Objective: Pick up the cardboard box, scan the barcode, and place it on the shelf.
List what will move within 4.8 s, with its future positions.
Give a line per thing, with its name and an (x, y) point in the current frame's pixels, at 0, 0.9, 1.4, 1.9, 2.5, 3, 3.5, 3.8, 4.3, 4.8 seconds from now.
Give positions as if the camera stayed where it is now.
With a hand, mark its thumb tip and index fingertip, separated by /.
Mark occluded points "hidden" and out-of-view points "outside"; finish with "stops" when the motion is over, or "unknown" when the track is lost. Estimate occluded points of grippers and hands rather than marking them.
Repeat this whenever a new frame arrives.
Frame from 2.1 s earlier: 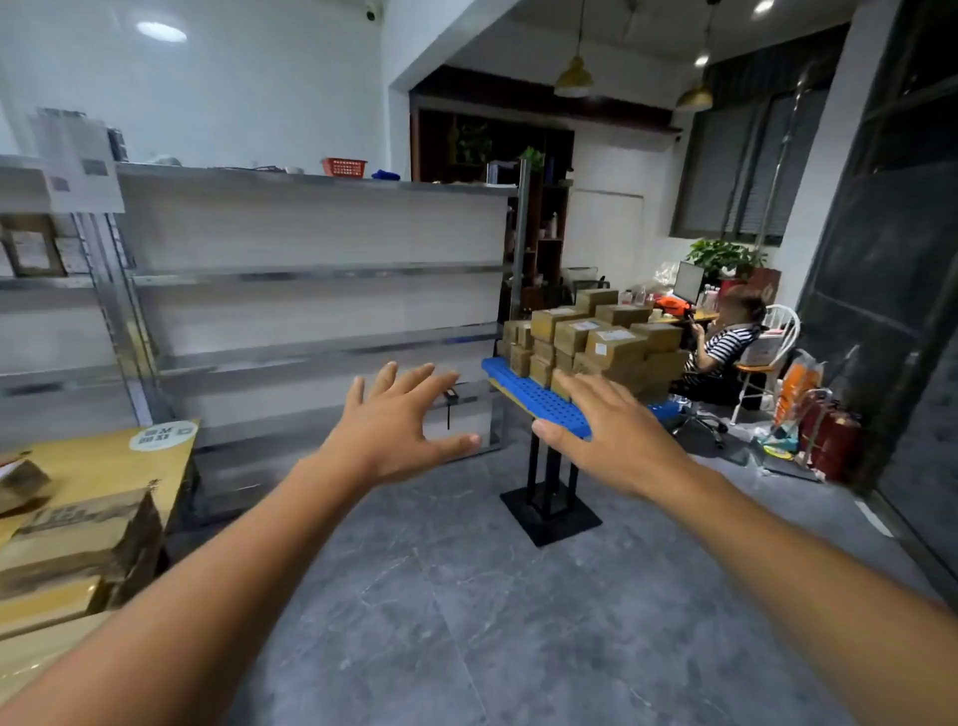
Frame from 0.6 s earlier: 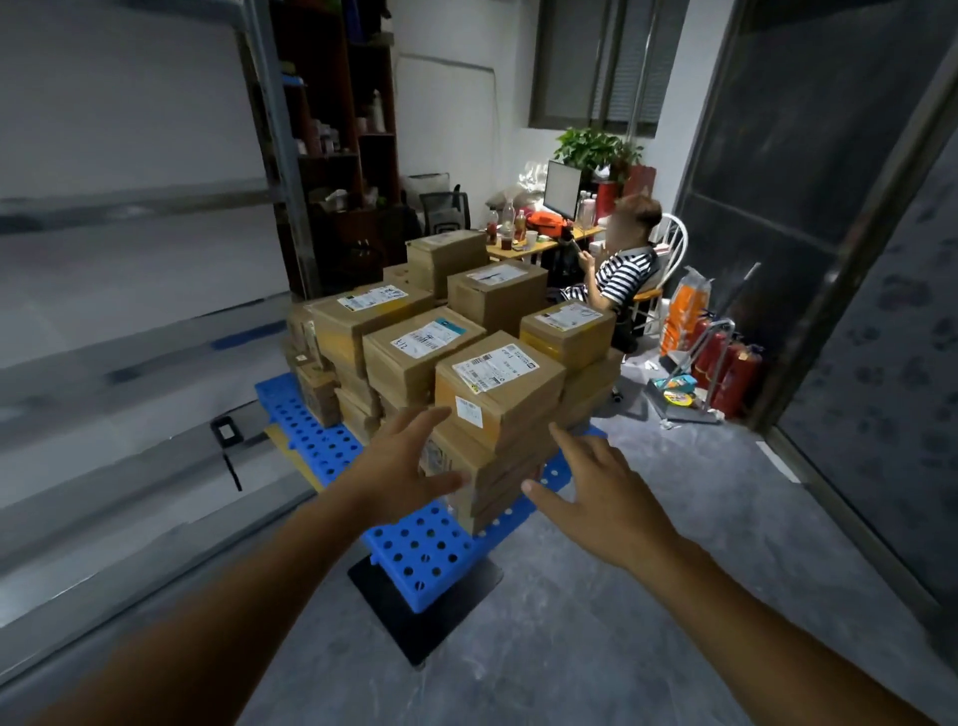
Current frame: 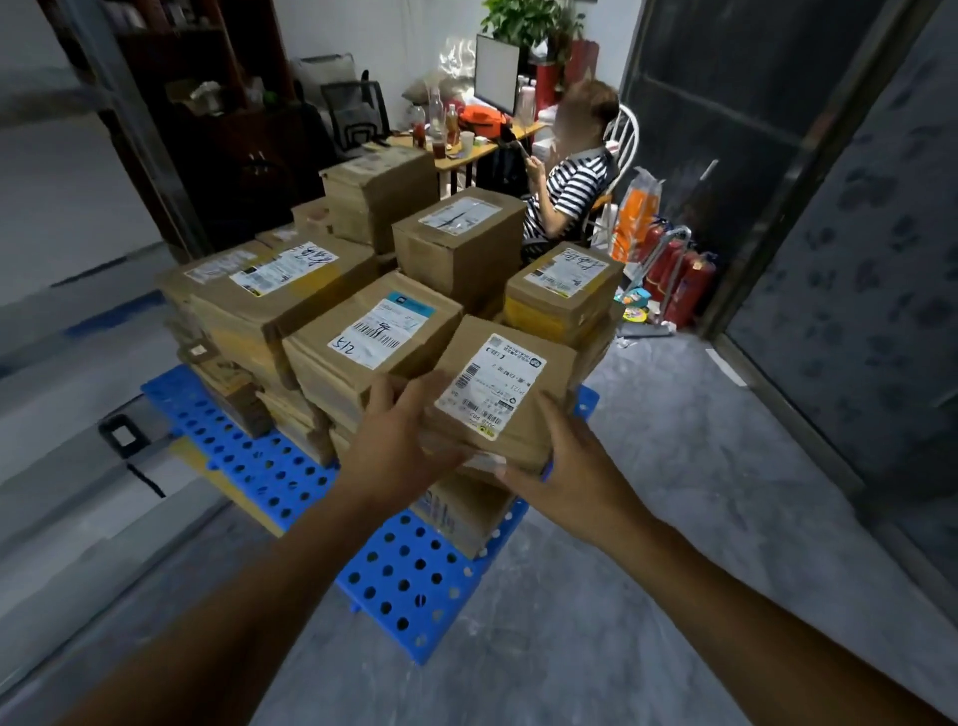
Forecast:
small square cardboard box with white label: (497, 392) (310, 570) outside outside outside outside outside outside hidden hidden
black handheld barcode scanner with strap: (123, 436) (123, 436) (123, 436) (123, 436) (114, 431) (148, 436) (44, 505) outside outside outside
left hand: (470, 451)/(442, 370) (354, 705)/(194, 606) outside outside outside outside outside outside unknown
right hand: (496, 465)/(539, 384) (391, 661)/(368, 530) outside outside (66, 449)/(88, 427) (107, 453)/(120, 422) outside outside unknown

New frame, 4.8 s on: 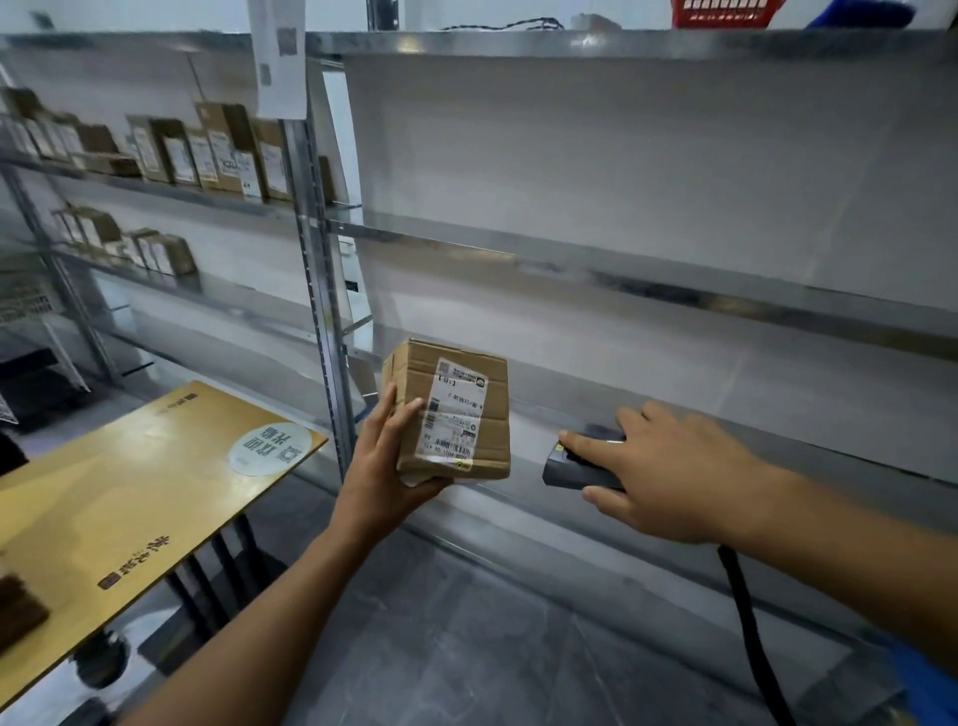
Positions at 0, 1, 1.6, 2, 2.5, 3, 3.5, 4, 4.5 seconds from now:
small square cardboard box with white label: (451, 412) (348, 219) (361, 184) (351, 178) (371, 187) hidden hidden hidden hidden
black handheld barcode scanner with strap: (581, 464) (433, 253) (408, 216) (404, 218) (513, 299) outside hidden hidden hidden
left hand: (450, 479)/(419, 395) (352, 253)/(321, 214) (362, 200)/(331, 174) (372, 203)/(353, 176) (460, 274)/(469, 244) (765, 688)/(840, 661) outside unknown
right hand: (577, 478)/(558, 418) (412, 252)/(426, 223) (400, 216)/(406, 202) (392, 217)/(400, 204) (484, 287)/(508, 266) outside unknown

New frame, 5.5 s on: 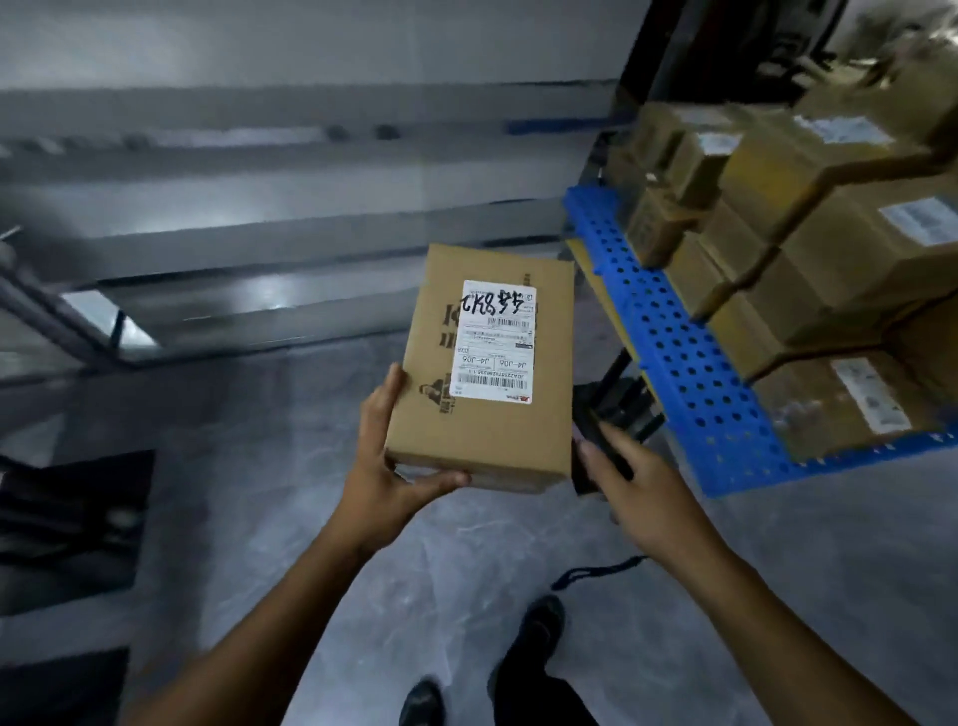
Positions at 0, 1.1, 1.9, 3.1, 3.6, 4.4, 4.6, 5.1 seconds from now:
large cardboard box with black print: (486, 364) (271, 250) (149, 156) outside outside outside stops
black handheld barcode scanner with strap: (596, 437) (359, 242) (195, 86) outside outside outside (397, 27) (734, 320)
left hand: (466, 475)/(394, 367) (269, 305)/(206, 251) (144, 198)/(78, 146) outside outside outside (306, 13)/outside (641, 261)/(683, 246)
right hand: (586, 445)/(580, 411) (343, 240)/(348, 241) (186, 89)/(167, 72) outside outside outside (374, 26)/(412, 17) (711, 310)/(763, 315)

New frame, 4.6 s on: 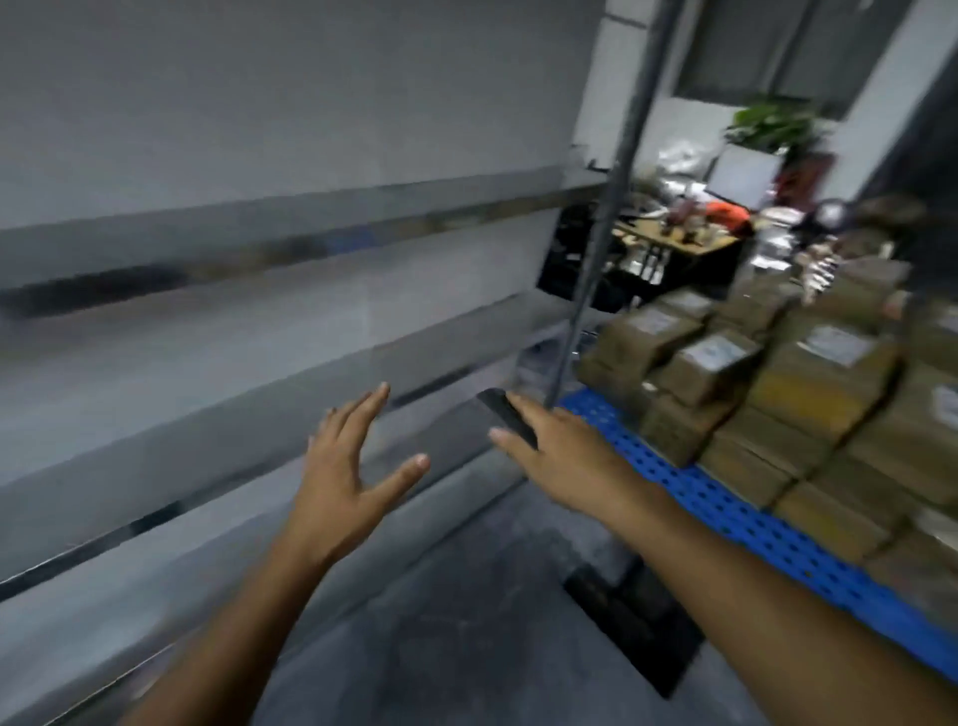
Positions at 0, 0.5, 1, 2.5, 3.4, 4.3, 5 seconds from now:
flat cardboard box with lettered tape: (921, 561) (921, 561) (921, 561) (940, 644) (219, 479) outside outside
black handheld barcode scanner with strap: (507, 415) outside outside outside (396, 474) outside (163, 281)
left hand: (426, 457)/(389, 383) (925, 613)/(898, 549) outside outside (281, 633)/(151, 546) outside (26, 311)/outside
right hand: (494, 430)/(507, 390) outside outside outside (395, 509)/(371, 429) outside (142, 298)/(165, 249)

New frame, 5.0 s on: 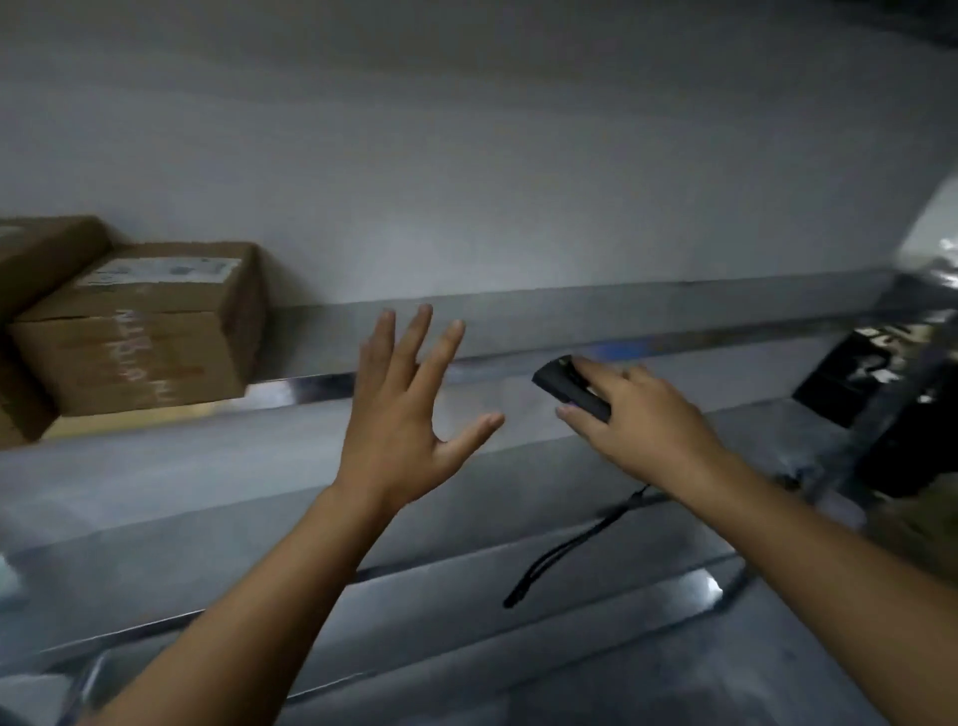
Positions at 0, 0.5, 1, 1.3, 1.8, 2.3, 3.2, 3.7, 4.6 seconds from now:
cardboard box with blue-topped label marked 512: outside outside outside outside outside outside outside (707, 559) (308, 292)
black handheld barcode scanner with strap: (570, 388) outside outside outside outside outside outside (805, 556) (412, 320)
left hand: (496, 411)/(456, 321) outside outside outside outside outside outside (777, 679)/(653, 578) (378, 351)/(285, 284)
right hand: (559, 405)/(569, 355) outside outside outside outside outside outside (834, 598)/(763, 492) (402, 333)/(408, 289)

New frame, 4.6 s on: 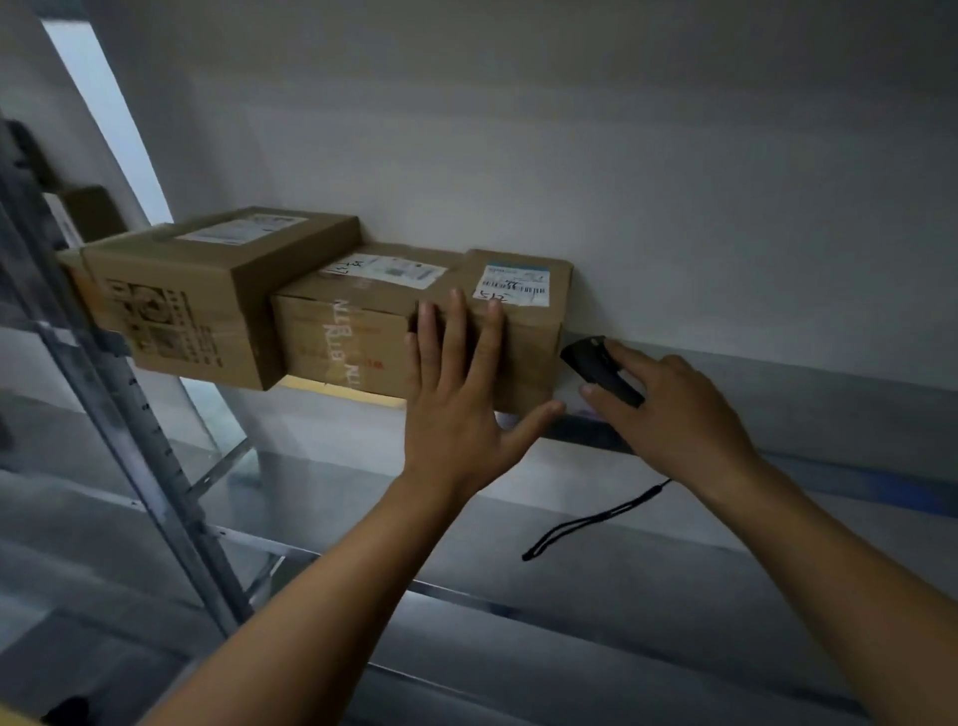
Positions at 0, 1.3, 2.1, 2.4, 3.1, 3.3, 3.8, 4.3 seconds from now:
cardboard box with blue-topped label marked 512: (501, 317) hidden hidden hidden hidden hidden (568, 347) (568, 347)
black handheld barcode scanner with strap: (602, 370) hidden hidden hidden hidden hidden hidden outside

